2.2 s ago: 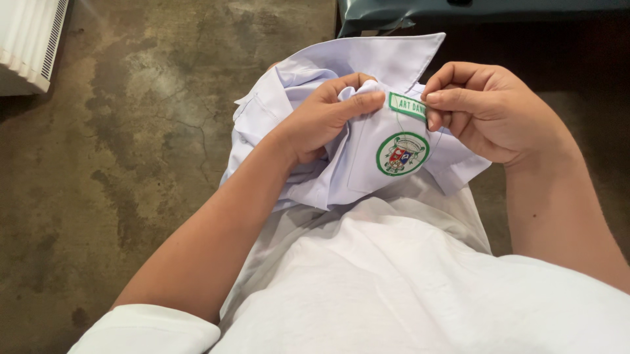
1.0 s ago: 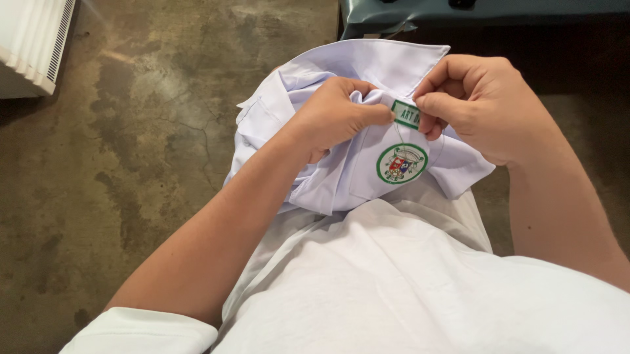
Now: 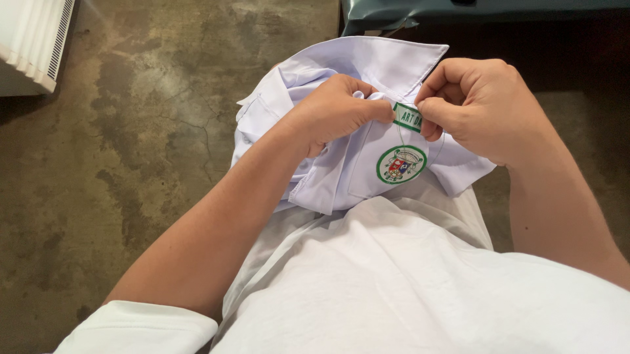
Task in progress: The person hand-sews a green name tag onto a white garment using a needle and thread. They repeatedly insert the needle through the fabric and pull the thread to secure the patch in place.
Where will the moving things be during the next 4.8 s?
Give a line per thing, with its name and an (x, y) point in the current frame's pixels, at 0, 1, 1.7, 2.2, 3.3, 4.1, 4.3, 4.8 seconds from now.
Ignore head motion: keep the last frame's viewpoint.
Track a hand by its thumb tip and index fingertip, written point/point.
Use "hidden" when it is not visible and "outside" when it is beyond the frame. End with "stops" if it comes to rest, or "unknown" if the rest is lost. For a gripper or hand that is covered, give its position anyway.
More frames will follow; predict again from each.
sewing needle with green thread: (414, 106) (409, 112) (405, 114) (402, 114) (399, 112) stops
right hand: (423, 108)/(421, 108) (419, 115)/(415, 111) (416, 115)/(412, 108) (412, 112)/(409, 107) (411, 113)/(406, 107) (408, 104)/(403, 106) (403, 106)/(398, 109) (397, 106)/(392, 109)

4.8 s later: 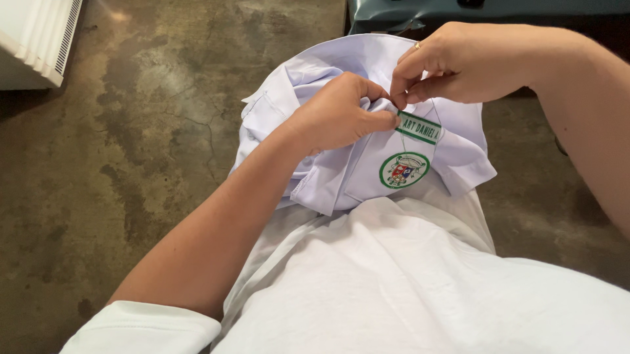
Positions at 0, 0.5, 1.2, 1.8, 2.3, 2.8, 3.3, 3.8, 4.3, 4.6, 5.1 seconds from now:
sewing needle with green thread: (403, 106) (404, 106) (405, 108) (405, 115) (404, 116) (402, 119) (402, 114) (402, 110) (399, 108) (397, 106) (394, 104)
left hand: (394, 124)/(390, 116) (397, 125)/(395, 117) (401, 123)/(398, 117) (399, 129)/(392, 131) (398, 130)/(391, 131) (395, 132)/(389, 132) (399, 124)/(400, 121) (398, 118)/(399, 115) (395, 118)/(395, 114) stops
right hand: (403, 104)/(396, 107) (404, 104)/(395, 107) (418, 102)/(402, 114) (413, 112)/(403, 118) (412, 113)/(401, 119) (411, 117)/(396, 119) (411, 113)/(400, 116) (415, 108)/(400, 108) (410, 110)/(400, 105) (410, 108)/(400, 101) (407, 102)/(397, 96)

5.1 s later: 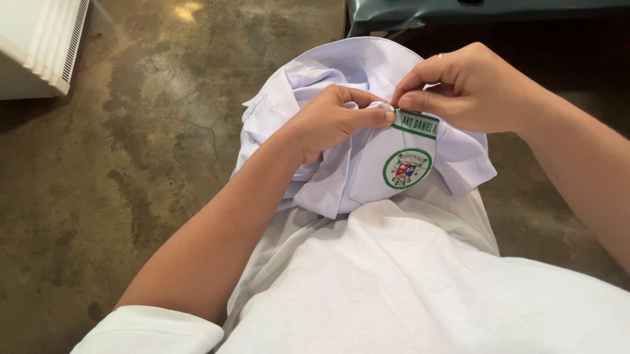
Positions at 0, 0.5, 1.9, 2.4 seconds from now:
green name tag: (415, 124) (413, 126) (409, 110) (408, 112)
sewing needle with green thread: (395, 107) (394, 111) (349, 180) (343, 186)
left hand: (392, 118)/(392, 115) (390, 119)/(391, 118) (383, 105)/(389, 105) (382, 109)/(387, 113)
right hand: (408, 105)/(398, 99) (404, 117)/(394, 107) (358, 179)/(356, 180) (350, 185)/(340, 193)

